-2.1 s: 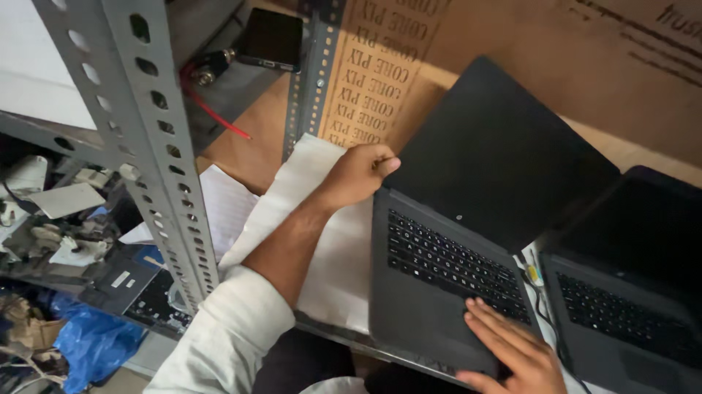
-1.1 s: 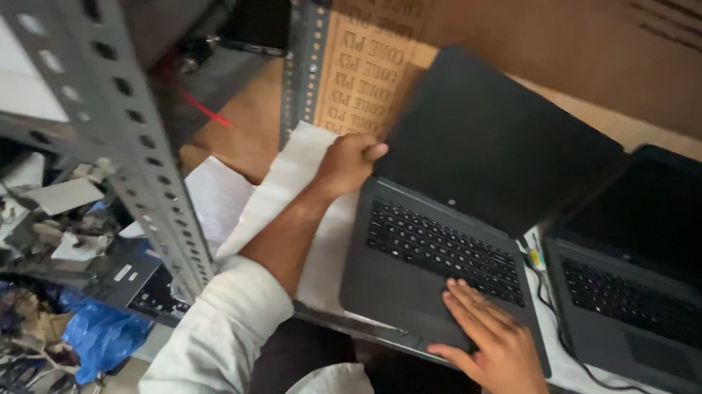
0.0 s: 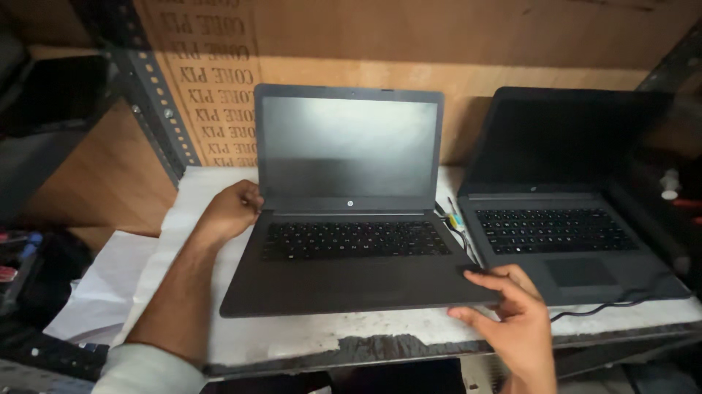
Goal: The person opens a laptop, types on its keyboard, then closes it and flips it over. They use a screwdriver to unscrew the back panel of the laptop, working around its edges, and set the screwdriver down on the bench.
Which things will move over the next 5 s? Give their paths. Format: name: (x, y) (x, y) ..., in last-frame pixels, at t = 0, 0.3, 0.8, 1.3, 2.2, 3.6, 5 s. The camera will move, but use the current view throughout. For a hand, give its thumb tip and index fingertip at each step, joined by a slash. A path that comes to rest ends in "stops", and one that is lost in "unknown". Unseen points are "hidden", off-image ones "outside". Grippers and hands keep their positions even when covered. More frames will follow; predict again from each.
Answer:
dark gray HP laptop: (351, 208) (346, 212) (334, 218) (331, 219) (328, 235) (320, 238) (335, 231)
left hand: (258, 203)/(263, 195) (253, 216)/(260, 190) (245, 223)/(254, 199) (241, 220)/(247, 195) (233, 225)/(250, 200) (209, 236)/(221, 212) (276, 282)/(245, 252)
right hand: (454, 311)/(465, 271) (466, 328)/(461, 293) (396, 348)/(396, 338) (389, 350)/(385, 343) (403, 366)/(395, 371) (451, 377)/(409, 329) (396, 342)/(402, 301)

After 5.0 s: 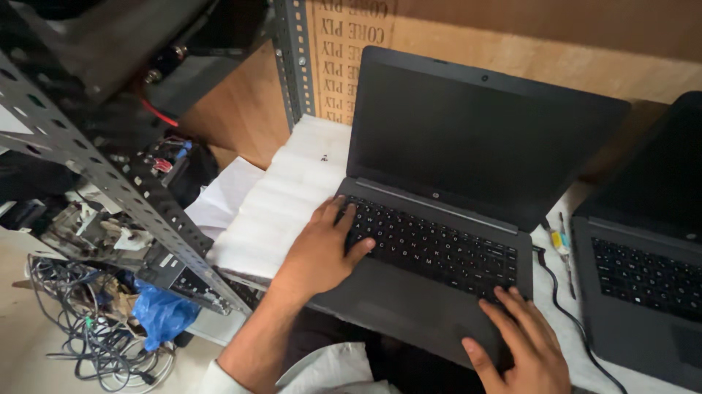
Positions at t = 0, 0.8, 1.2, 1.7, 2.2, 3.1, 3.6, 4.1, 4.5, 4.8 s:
left hand: (371, 242)/(349, 206) (327, 254)/(314, 250) (331, 279)/(323, 256) (335, 272)/(325, 257) (348, 270)/(338, 253) (348, 277)/(339, 261) (362, 267)/(354, 252) (369, 269)/(362, 254) (374, 259)/(366, 246) (385, 260)/(377, 247)
right hand: (468, 341)/(486, 305) (484, 380)/(489, 362) (559, 322)/(609, 278) (571, 319)/(615, 275) (619, 247)/(608, 239) (615, 249)/(606, 245) (625, 245)/(611, 239) (633, 245)/(618, 239) (628, 239)/(615, 230) (643, 237)/(629, 229)

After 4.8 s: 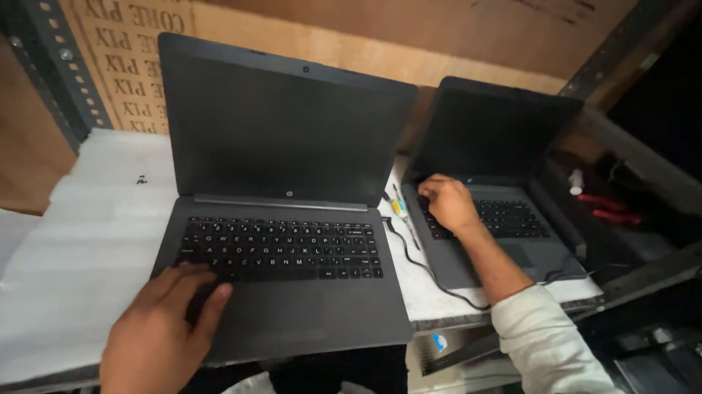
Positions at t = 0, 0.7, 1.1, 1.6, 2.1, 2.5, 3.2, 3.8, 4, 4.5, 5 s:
left hand: (222, 287)/(209, 275) (224, 297)/(207, 287) (225, 295)/(207, 285) (228, 290)/(209, 282) (207, 285)/(180, 262) (223, 281)/(182, 252) (232, 282)/(187, 251) (223, 285)/(181, 252) (217, 284)/(179, 254) (211, 288)/(173, 255) (213, 290)/(174, 258)
right hand: (429, 193)/(420, 189) (454, 210)/(453, 206) (319, 320)/(317, 286) (326, 319)/(324, 293) (323, 325)/(314, 285) (324, 317)/(314, 274) (324, 318)/(317, 273) (314, 324)/(310, 280) (310, 325)/(308, 279) (302, 329)/(301, 281) (304, 333)/(305, 282)

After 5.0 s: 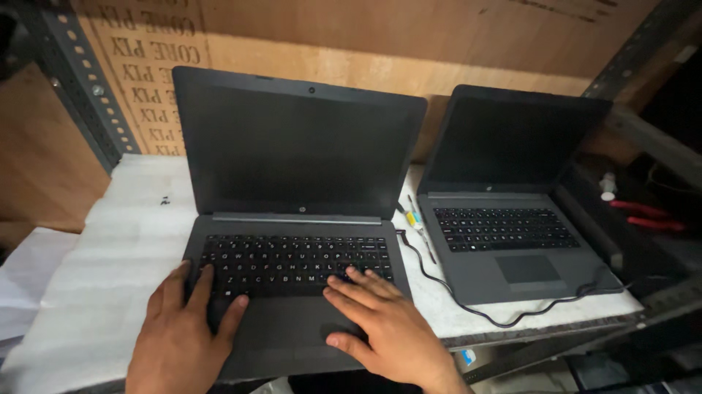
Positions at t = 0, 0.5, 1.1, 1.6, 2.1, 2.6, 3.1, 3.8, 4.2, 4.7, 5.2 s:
left hand: (241, 300)/(206, 269) (240, 301)/(205, 269) (239, 304)/(205, 272) (236, 307)/(203, 277) (247, 308)/(210, 271) (252, 303)/(219, 269) (255, 302)/(223, 266) (258, 301)/(233, 271) (258, 304)/(230, 271) (258, 302)/(221, 253) (259, 300)/(220, 254)
right hand: (328, 343)/(329, 291) (329, 340)/(328, 293) (330, 345)/(328, 298) (330, 348)/(329, 297) (333, 346)/(331, 300) (337, 339)/(331, 293) (348, 335)/(336, 289) stops

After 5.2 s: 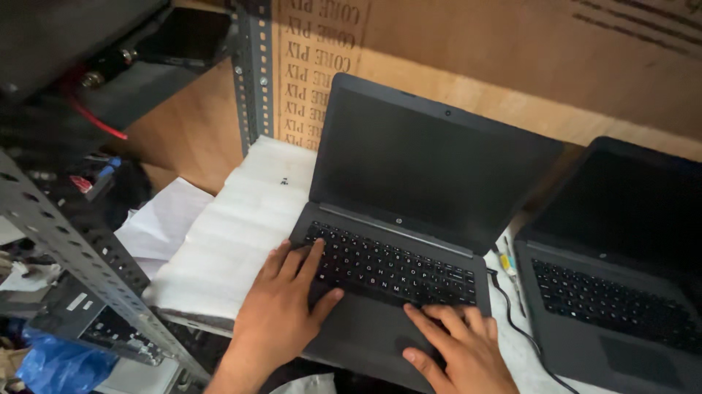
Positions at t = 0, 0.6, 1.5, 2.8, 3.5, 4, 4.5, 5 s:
left hand: (339, 292)/(317, 240) (334, 296)/(316, 254) (332, 295)/(313, 253) (328, 293)/(310, 255) (333, 295)/(318, 255) (335, 296)/(318, 246) (333, 295)/(312, 244) (335, 293)/(318, 255)

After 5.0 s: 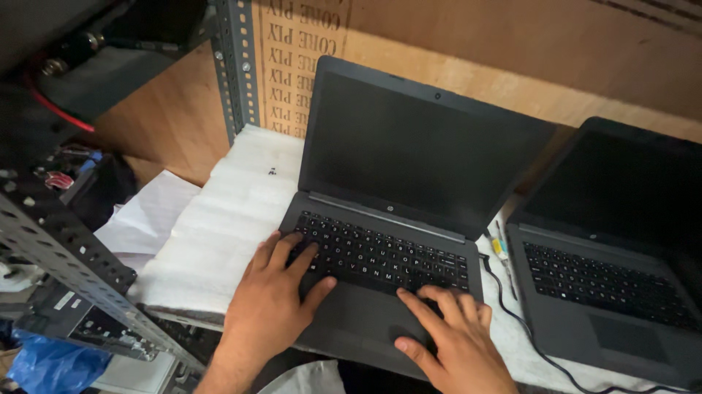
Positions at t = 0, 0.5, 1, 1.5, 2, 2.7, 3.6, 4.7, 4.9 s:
right hand: (396, 343)/(401, 291) (397, 341)/(397, 294) (397, 343)/(403, 285) (398, 344)/(405, 284) (398, 340)/(400, 293) (397, 342)/(400, 293) (399, 342)/(408, 278) (397, 347)/(400, 298) (396, 347)/(402, 293)

